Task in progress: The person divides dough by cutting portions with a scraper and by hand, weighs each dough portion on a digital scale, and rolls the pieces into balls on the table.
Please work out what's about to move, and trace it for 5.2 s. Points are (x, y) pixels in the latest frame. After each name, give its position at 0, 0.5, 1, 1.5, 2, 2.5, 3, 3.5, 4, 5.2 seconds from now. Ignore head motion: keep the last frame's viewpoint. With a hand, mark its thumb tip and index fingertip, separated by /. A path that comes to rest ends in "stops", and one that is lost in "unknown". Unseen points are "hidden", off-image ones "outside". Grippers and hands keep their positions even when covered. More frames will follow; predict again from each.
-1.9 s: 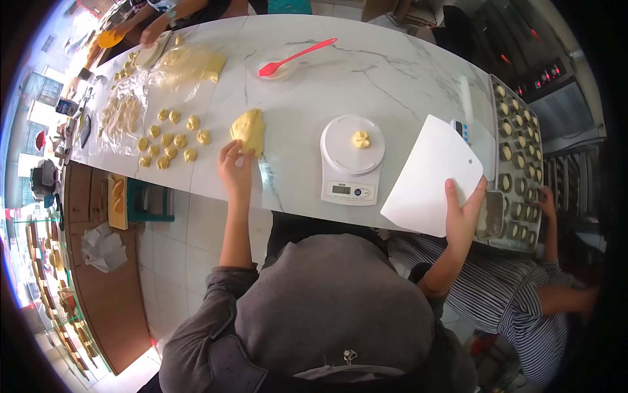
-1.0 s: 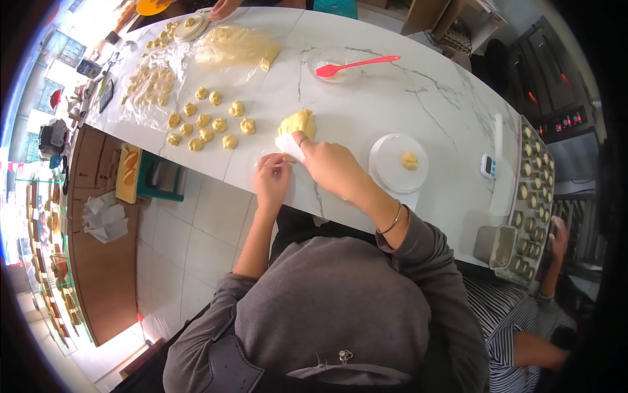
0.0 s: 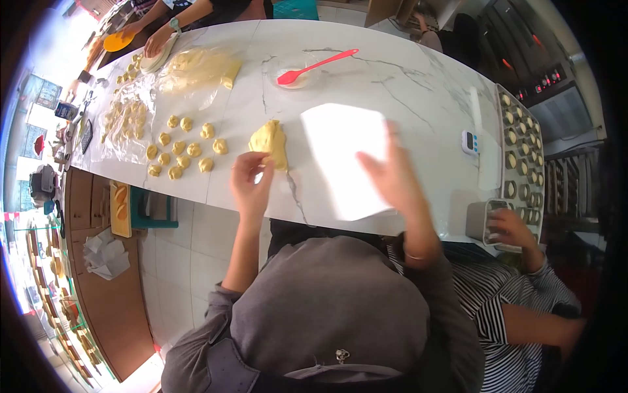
white plastic dough scraper: (348, 159) (470, 198) (471, 194) (476, 202) (466, 183) (456, 183) (430, 153) (418, 153) (424, 152) (437, 159)
left hand: (272, 162)/(264, 156) (389, 162)/(391, 154) (374, 144)/(378, 139) (160, 194)/(152, 185) (175, 238)/(159, 224) (257, 178)/(257, 172) (385, 160)/(390, 149) (380, 154)/(380, 128) (221, 206)/(216, 209) (304, 174)/(310, 144)
right hand: (357, 156)/(376, 121) (490, 201)/(507, 191) (490, 198)/(504, 186) (495, 206)/(509, 196) (484, 182)/(500, 169) (474, 182)/(487, 169) (442, 152)/(460, 141) (429, 150)/(445, 141) (438, 151)/(454, 142) (457, 157)/(474, 150)

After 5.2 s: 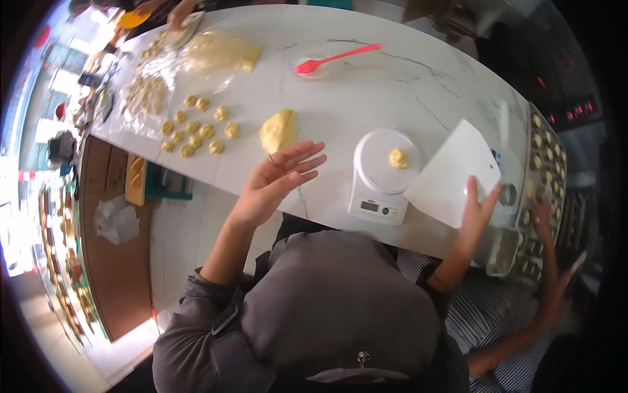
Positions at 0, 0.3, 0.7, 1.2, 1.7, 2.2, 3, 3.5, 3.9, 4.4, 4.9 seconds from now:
white plastic dough scraper: (453, 175) (462, 166) (454, 157) (446, 160) (439, 160) (434, 158) (467, 179) (482, 199) (482, 196) (481, 197) (483, 202)
left hand: (299, 175)/(311, 143) (203, 230)/(177, 213) (186, 262)/(178, 239) (235, 230)/(222, 213) (399, 159)/(405, 150) (395, 155)/(397, 149) (277, 153)/(277, 140) (293, 146)/(288, 126) unknown
right hand: (475, 177)/(494, 172) (482, 168)/(500, 167) (475, 155)/(496, 151) (467, 161)/(489, 154) (455, 162)/(475, 154) (447, 162)/(468, 161) (487, 186)/(504, 186) (501, 212)/(516, 212) (501, 210)/(516, 210) (499, 210)/(515, 211) (501, 216)/(515, 216)

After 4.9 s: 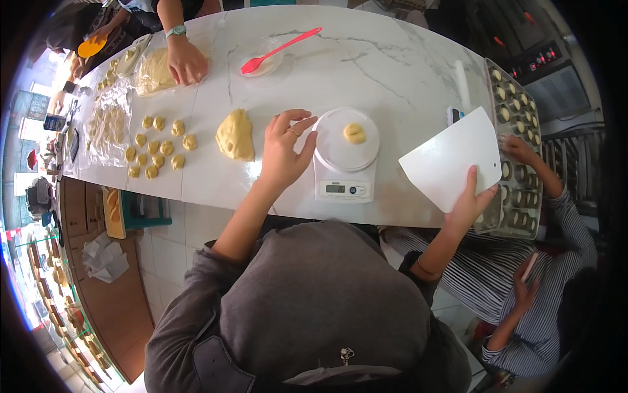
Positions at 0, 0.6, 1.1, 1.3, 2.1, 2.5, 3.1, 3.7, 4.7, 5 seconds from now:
white plastic dough scraper: (452, 159) (450, 156) (444, 151) (422, 142) (214, 142) (203, 130) (213, 138) (223, 138) (427, 168) (426, 159)
fist-sized lump of yellow dough: (235, 136) (235, 136) (235, 136) (235, 136) (223, 146) (244, 129) (237, 124) hidden (235, 130) (235, 130)
small yellow dough portion: (354, 133) (309, 120) (268, 111) (189, 107) (196, 115) stops
small yellow dough portion: hidden hidden hidden hidden hidden hidden hidden (224, 150) (339, 141) (339, 141)
left hand: (311, 136)/(316, 120) (357, 141)/(358, 130) (257, 115)/(253, 100) (181, 110)/(181, 100) (224, 159)/(205, 135) (229, 155)/(218, 131) (222, 154)/(216, 137) (228, 157)/(219, 141) (314, 145)/(314, 119) (227, 150)/(224, 137)
right hand: (475, 168)/(490, 166) (471, 162)/(486, 160) (466, 155)/(481, 153) (447, 147)/(465, 146) (218, 139)/(223, 113) (209, 150)/(217, 129) (224, 144)/(226, 118) (225, 128)/(232, 101) (453, 174)/(482, 154) (452, 164)/(480, 146)

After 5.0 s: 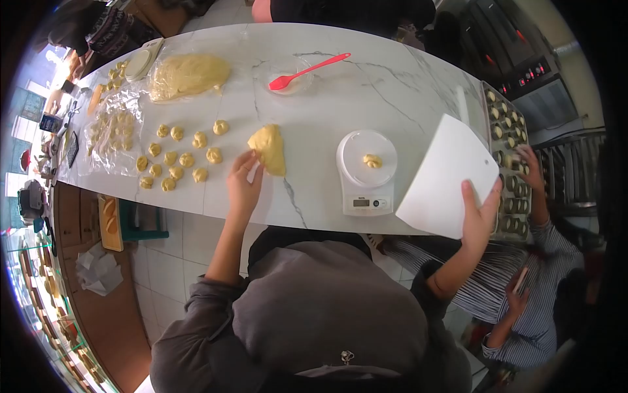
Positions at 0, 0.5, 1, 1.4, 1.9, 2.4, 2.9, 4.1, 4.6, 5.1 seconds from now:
white plastic dough scraper: (447, 178) (277, 166) (260, 164) (245, 143) (314, 179) (436, 180) (459, 196) (466, 195) stops
left hand: (261, 166)/(258, 153) (262, 171)/(259, 160) (261, 173)/(257, 163) (261, 173)/(252, 170) (253, 170)/(251, 164) (305, 192)/(306, 174) (373, 169)/(380, 158) (346, 156)/(346, 146) stops
right hand: (468, 182)/(487, 167) (291, 183)/(293, 158) (275, 183)/(268, 161) (252, 163)/(254, 139) (324, 177)/(338, 143) (452, 183)/(473, 166) (474, 201)/(488, 187) (480, 197)/(492, 183) stops

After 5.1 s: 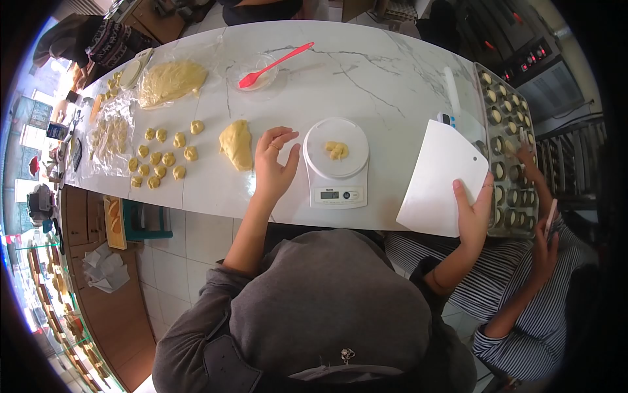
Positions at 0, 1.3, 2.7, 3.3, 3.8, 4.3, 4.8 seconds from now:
white plastic dough scraper: (443, 180) (230, 167) (223, 119) (192, 150) (235, 135) (276, 148) (321, 174)
clear plastic sheet: hidden (184, 157) (184, 157) (172, 171) (156, 162) (176, 155) (174, 157)
left hand: (296, 147)/(296, 135) (238, 177)/(231, 169) (107, 180)/(109, 182) (113, 180)/(114, 184) (106, 160)/(100, 154) (184, 113)/(186, 110) (168, 101)/(164, 92)
right hand: (460, 181)/(475, 164) (252, 176)/(239, 155) (232, 112)/(240, 108) (198, 146)/(205, 144) (243, 130)/(251, 127) (290, 147)/(296, 144) (339, 182)/(342, 178)

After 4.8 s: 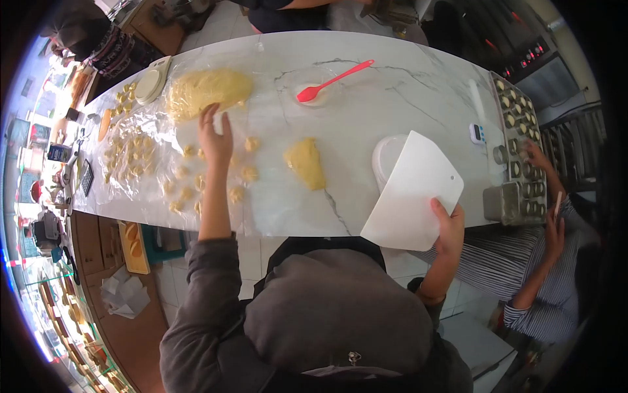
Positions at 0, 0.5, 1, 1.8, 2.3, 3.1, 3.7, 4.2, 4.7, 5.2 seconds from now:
white plastic dough scraper: (414, 193) (506, 202) (503, 190) (469, 181) (352, 196) (331, 194) (485, 193) (485, 198) (484, 187) (483, 187)
fist-sized lump of yellow dough: (306, 162) (309, 157) (301, 160) (330, 177) stops
left hand: (224, 115)/(219, 105) (331, 179)/(309, 144) (312, 177)/(318, 146) (349, 199)/(354, 173) (325, 199)/(321, 190) (316, 191)/(313, 189) (412, 176)/(410, 167) (414, 166)/(410, 150) (382, 170)/(379, 161) (391, 167)/(389, 160)
right hand: (433, 199)/(430, 194) (522, 217)/(520, 208) (520, 201)/(518, 194) (487, 186)/(489, 170) (357, 194)/(361, 164) (336, 184)/(337, 157) (502, 196)/(513, 178) (501, 199)/(508, 183) (500, 188)/(506, 173) (498, 189)/(504, 175)

